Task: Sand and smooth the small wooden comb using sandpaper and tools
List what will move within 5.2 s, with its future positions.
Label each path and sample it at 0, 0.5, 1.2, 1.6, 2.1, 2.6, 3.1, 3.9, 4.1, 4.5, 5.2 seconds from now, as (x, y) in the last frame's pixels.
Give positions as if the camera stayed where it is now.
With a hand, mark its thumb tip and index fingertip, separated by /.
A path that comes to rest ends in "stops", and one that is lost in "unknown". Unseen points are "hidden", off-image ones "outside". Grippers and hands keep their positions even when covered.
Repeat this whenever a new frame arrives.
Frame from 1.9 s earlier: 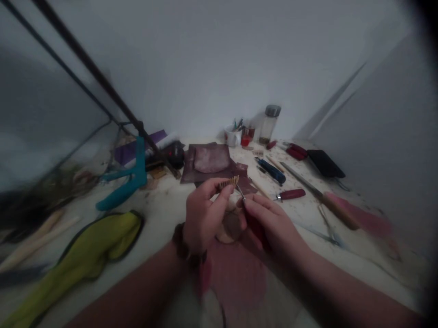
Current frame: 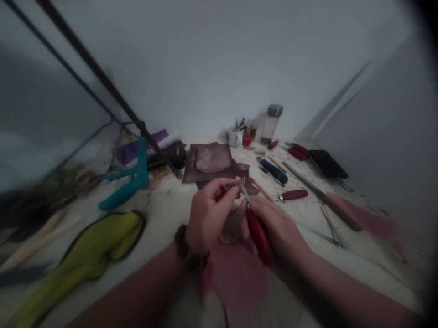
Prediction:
small wooden comb: (233, 184) (237, 186) (238, 191) (240, 189) (241, 190) (239, 187) (242, 190) (236, 182) (237, 183) (240, 187) (230, 177)
red-handled knife: (256, 226) (263, 226) (264, 221) (263, 220) (265, 220) (265, 220) (265, 220) (264, 205) (258, 206) (254, 205) (253, 202)
left hand: (237, 187)/(236, 184) (236, 191)/(240, 181) (241, 184)/(243, 183) (241, 184)/(244, 182) (241, 187)/(245, 186) (241, 184)/(243, 183) (241, 187)/(246, 186) (235, 180)/(237, 178) (236, 181)/(240, 179) (239, 184)/(243, 182) (230, 177)/(237, 173)
right hand: (248, 199)/(245, 222) (251, 197)/(246, 215) (245, 204)/(240, 205) (245, 202)/(239, 209) (251, 204)/(246, 213) (251, 206)/(245, 213) (249, 204)/(245, 213) (253, 187)/(249, 193) (253, 198)/(245, 205) (248, 202)/(240, 204) (247, 198)/(243, 203)

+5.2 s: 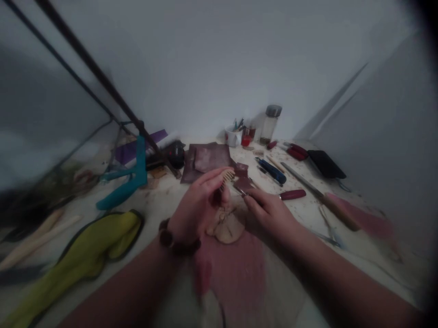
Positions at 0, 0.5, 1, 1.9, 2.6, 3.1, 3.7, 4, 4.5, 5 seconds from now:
small wooden comb: (229, 177) (235, 180) (241, 188) (234, 177) (241, 184) (243, 185) (244, 188) (239, 185) (244, 188) (232, 176)
red-handled knife: (251, 202) (256, 203) (253, 202) (256, 197) (253, 198) (254, 200) (253, 201) (262, 195) (260, 195) (255, 191)
left hand: (229, 177)/(235, 173) (235, 179)/(239, 177) (240, 187)/(244, 182) (229, 177)/(234, 170) (236, 184)/(243, 177) (238, 189)/(244, 176) (238, 193)/(245, 178) (237, 189)/(241, 177) (243, 188)/(245, 181) (232, 177)/(238, 170)
right hand: (245, 198)/(242, 203) (251, 201)/(243, 201) (251, 201)/(242, 202) (250, 195)/(246, 203) (250, 198)/(244, 202) (252, 202)/(243, 201) (250, 202)/(243, 203) (261, 195)/(253, 199) (256, 198)/(248, 198) (253, 193)/(249, 200)

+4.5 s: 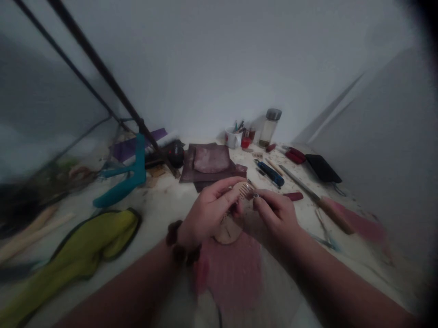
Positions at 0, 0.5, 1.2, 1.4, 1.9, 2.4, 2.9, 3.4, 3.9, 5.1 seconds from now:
small wooden comb: (243, 190) (232, 177) (238, 185) (238, 184) (248, 197) (240, 187) (234, 182) (232, 183) (232, 183) (229, 185)
red-handled knife: (258, 197) (254, 192) (254, 200) (255, 198) (265, 199) (263, 193) (252, 198) (252, 198) (250, 200) (244, 201)
left hand: (242, 189)/(244, 183) (232, 178)/(238, 172) (236, 183)/(240, 178) (235, 183)/(240, 178) (245, 195)/(253, 188) (235, 184)/(241, 188) (233, 181)/(238, 184) (234, 184)/(238, 183) stops
right hand: (255, 199)/(246, 200) (251, 194)/(248, 201) (251, 203)/(251, 202) (252, 202)/(252, 200) (253, 201)/(248, 194) (253, 193)/(251, 197) (248, 201)/(246, 214) (248, 201)/(245, 211) (247, 201)/(241, 207) (242, 203)/(239, 215)

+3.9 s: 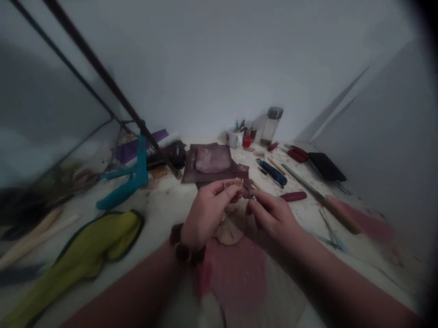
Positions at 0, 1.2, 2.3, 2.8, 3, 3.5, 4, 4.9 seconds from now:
small wooden comb: (233, 183) (231, 185) (231, 183) (222, 177) (220, 175) (218, 174) (214, 178) hidden
red-handled knife: (252, 200) (246, 201) (247, 199) (274, 176) (292, 177) (299, 183) (281, 177) (309, 196)
slim wooden-handled carving tool: (261, 189) (261, 189) (261, 189) (261, 189) (261, 189) (261, 189) (285, 208) hidden
left hand: (240, 186)/(242, 183) (237, 187)/(240, 184) (237, 185)/(242, 185) (229, 178)/(231, 179) (226, 175)/(228, 176) (223, 173)/(225, 174) (223, 175)/(225, 174) unknown
right hand: (249, 201)/(243, 208) (244, 203)/(241, 216) (248, 201)/(237, 202) (274, 177)/(268, 187) (289, 178)/(288, 182) (293, 188)/(289, 186) (274, 182)/(275, 183) unknown

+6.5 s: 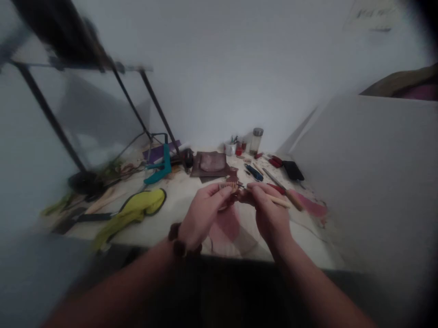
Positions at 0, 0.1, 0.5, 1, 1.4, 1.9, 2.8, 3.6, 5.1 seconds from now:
small wooden comb: (228, 186) (225, 178) (219, 173) (217, 175) stops
slim wooden-handled carving tool: (269, 197) (260, 188) (245, 178) (238, 187) (238, 186) (235, 188) (234, 189) (229, 189) (228, 188)
left hand: (235, 186)/(241, 186) (231, 179)/(235, 179) (222, 173)/(226, 174) (220, 175)/(223, 177) stops
right hand: (252, 188)/(248, 186) (243, 181)/(242, 178) (233, 174)/(232, 173) (228, 184)/(226, 180) (229, 183)/(226, 179) (228, 185)/(224, 178) (227, 186)/(223, 179) (225, 191)/(221, 177) (226, 190)/(220, 175)

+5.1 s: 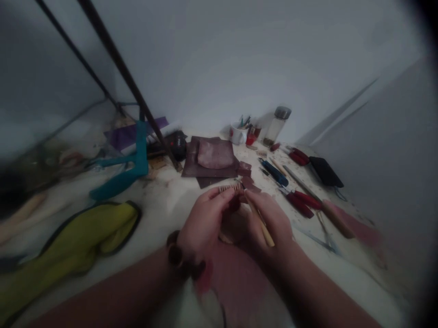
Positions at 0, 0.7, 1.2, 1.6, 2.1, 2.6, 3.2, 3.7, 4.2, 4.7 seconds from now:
slim wooden-handled carving tool: (261, 220) (253, 222) (255, 218) (255, 221) (264, 219) (259, 220) (261, 213) (264, 220) (276, 207) (268, 223)
right hand: (250, 218)/(243, 193) (245, 219)/(238, 195) (246, 216)/(241, 191) (245, 219)/(239, 195) (254, 214)/(249, 192) (250, 217)/(241, 194) (254, 208)/(248, 188) (253, 216)/(243, 197) (266, 201)/(262, 185) (255, 216)/(244, 198)

